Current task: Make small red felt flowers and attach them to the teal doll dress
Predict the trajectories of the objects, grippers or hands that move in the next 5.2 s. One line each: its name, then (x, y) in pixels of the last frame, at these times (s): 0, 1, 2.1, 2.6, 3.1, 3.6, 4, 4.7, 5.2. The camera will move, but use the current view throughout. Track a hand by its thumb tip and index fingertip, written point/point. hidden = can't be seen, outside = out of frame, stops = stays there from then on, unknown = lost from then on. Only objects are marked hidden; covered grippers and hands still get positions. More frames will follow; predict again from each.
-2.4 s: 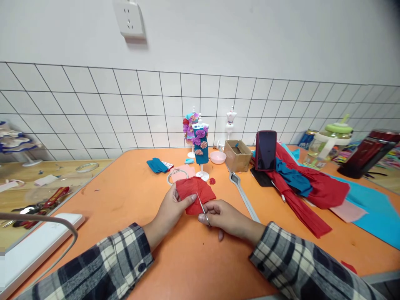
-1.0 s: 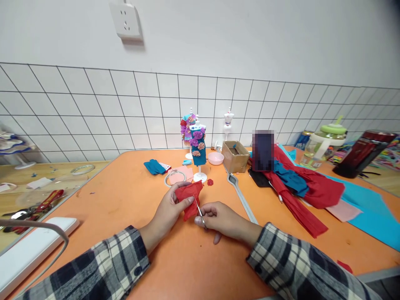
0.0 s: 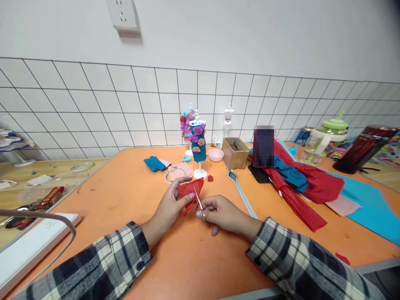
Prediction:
red felt piece: (191, 191) (193, 196) (194, 202) (192, 202) (192, 207) (192, 209) (190, 212) (179, 196) (183, 204)
small metal scissors: (200, 205) (200, 207) (200, 210) (199, 212) (200, 209) (200, 208) (200, 208) (212, 195) hidden
left hand: (195, 193)/(190, 180) (195, 194)/(191, 179) (191, 190)/(191, 179) (192, 192)/(191, 179) (195, 193)/(192, 178) (196, 194)/(194, 178) (197, 195)/(193, 177) (185, 197)/(188, 179) (183, 202)/(187, 176)
right hand: (193, 217)/(200, 219) (194, 219)/(199, 221) (194, 221)/(199, 223) (193, 221)/(197, 223) (194, 219)/(198, 222) (193, 220)/(199, 222) (192, 220)/(199, 221) (212, 208)/(213, 201) (194, 195)/(190, 196)

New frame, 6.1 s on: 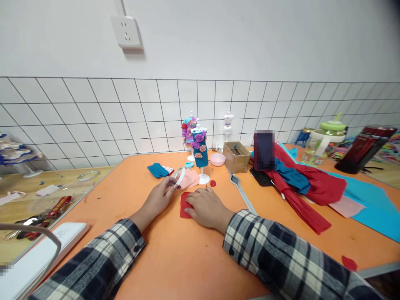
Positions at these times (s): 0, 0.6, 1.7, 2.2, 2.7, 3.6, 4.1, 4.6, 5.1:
red felt piece: (186, 205) (183, 204) (188, 202) (196, 204) stops
small red felt piece: (195, 198) (192, 195) hidden (208, 197) stops
thin white tape roll: (179, 177) (171, 179) (173, 181) (165, 177) (185, 205) (191, 191) stops
left hand: (176, 185)/(176, 185) (171, 180)/(170, 175) (179, 189)/(178, 190) (165, 181)/(163, 167) (181, 194)/(179, 174) (192, 203)/(197, 200) (192, 205)/(198, 202) stops
right hand: (187, 210)/(191, 204) (194, 203)/(195, 201) (185, 214)/(187, 198) (199, 197)/(198, 192) (194, 217)/(189, 208) (201, 198)/(201, 187) (201, 198)/(203, 195) (201, 197)/(200, 190) (207, 192)/(204, 194)

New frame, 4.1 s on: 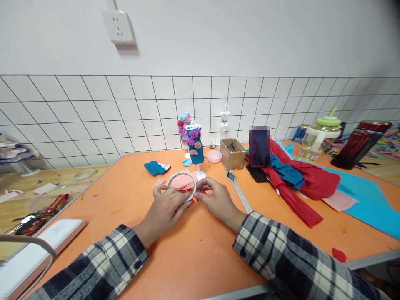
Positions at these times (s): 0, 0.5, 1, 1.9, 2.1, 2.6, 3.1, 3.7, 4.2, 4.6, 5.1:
thin white tape roll: (182, 187) (181, 187) (183, 187) (184, 185) (180, 184) (179, 180) (146, 165) (173, 184) stops
white tape strip: hidden hidden hidden (200, 181) (196, 186) (188, 191) (189, 187) (190, 183) (180, 185) (194, 209) (195, 210)
left hand: (186, 201)/(192, 198) (186, 201)/(192, 197) (188, 202)/(193, 199) (183, 198)/(186, 201) (180, 194)/(179, 201) (170, 185)/(170, 197) (148, 173)/(152, 177) (178, 184)/(187, 184) (173, 183)/(177, 183) (191, 202)/(193, 204) (198, 206)/(198, 211)
right hand: (195, 194)/(197, 191) (194, 193)/(194, 187) (201, 188)/(198, 190) (209, 181)/(207, 182) (214, 177)/(212, 180) (208, 195)/(199, 200) (209, 192)/(206, 195) (201, 186)/(201, 188) (199, 191)/(195, 189) (202, 188)/(198, 189) (195, 197)/(196, 198)

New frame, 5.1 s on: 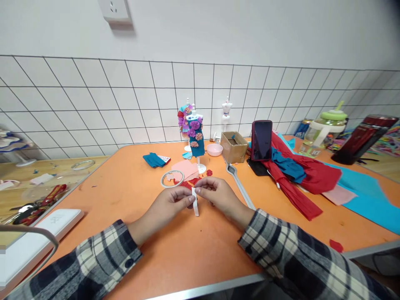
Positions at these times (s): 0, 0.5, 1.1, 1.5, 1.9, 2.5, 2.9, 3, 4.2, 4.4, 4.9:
white tape strip: (195, 202) (197, 198) (196, 209) (193, 206) (194, 211) (193, 211) (196, 205) (194, 204) (195, 191) (202, 195) (203, 201)
left hand: (198, 198)/(198, 203) (192, 194)/(196, 194) (194, 195)/(193, 202) (190, 193)/(191, 200) (191, 197)/(190, 206) (190, 192)/(192, 197) (191, 194)/(192, 199) (192, 195)/(192, 201) (189, 195)/(194, 191) (189, 193)/(195, 188) (182, 186)/(186, 178)
right hand: (195, 189)/(196, 190) (200, 183)/(203, 186) (191, 194)/(194, 194) (193, 191)/(194, 181) (191, 198)/(192, 199) (195, 192)/(193, 188) (193, 193)/(193, 193) (193, 195)/(194, 196) (196, 191)/(197, 192) stops

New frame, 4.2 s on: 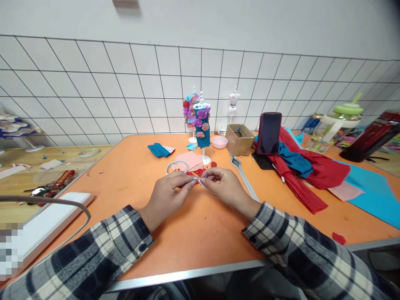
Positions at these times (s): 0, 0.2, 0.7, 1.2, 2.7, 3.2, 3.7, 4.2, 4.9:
white tape strip: (200, 180) (207, 184) (208, 190) (197, 190) (198, 183) (198, 188) (199, 184) (198, 187) (197, 191)
left hand: (195, 183)/(199, 180) (194, 182)/(200, 177) (187, 175)/(191, 168) (197, 181)/(197, 184) (200, 183)/(201, 184) (197, 178)/(198, 180) (197, 181)/(200, 181) (195, 180)/(195, 187) (195, 184)/(194, 189)

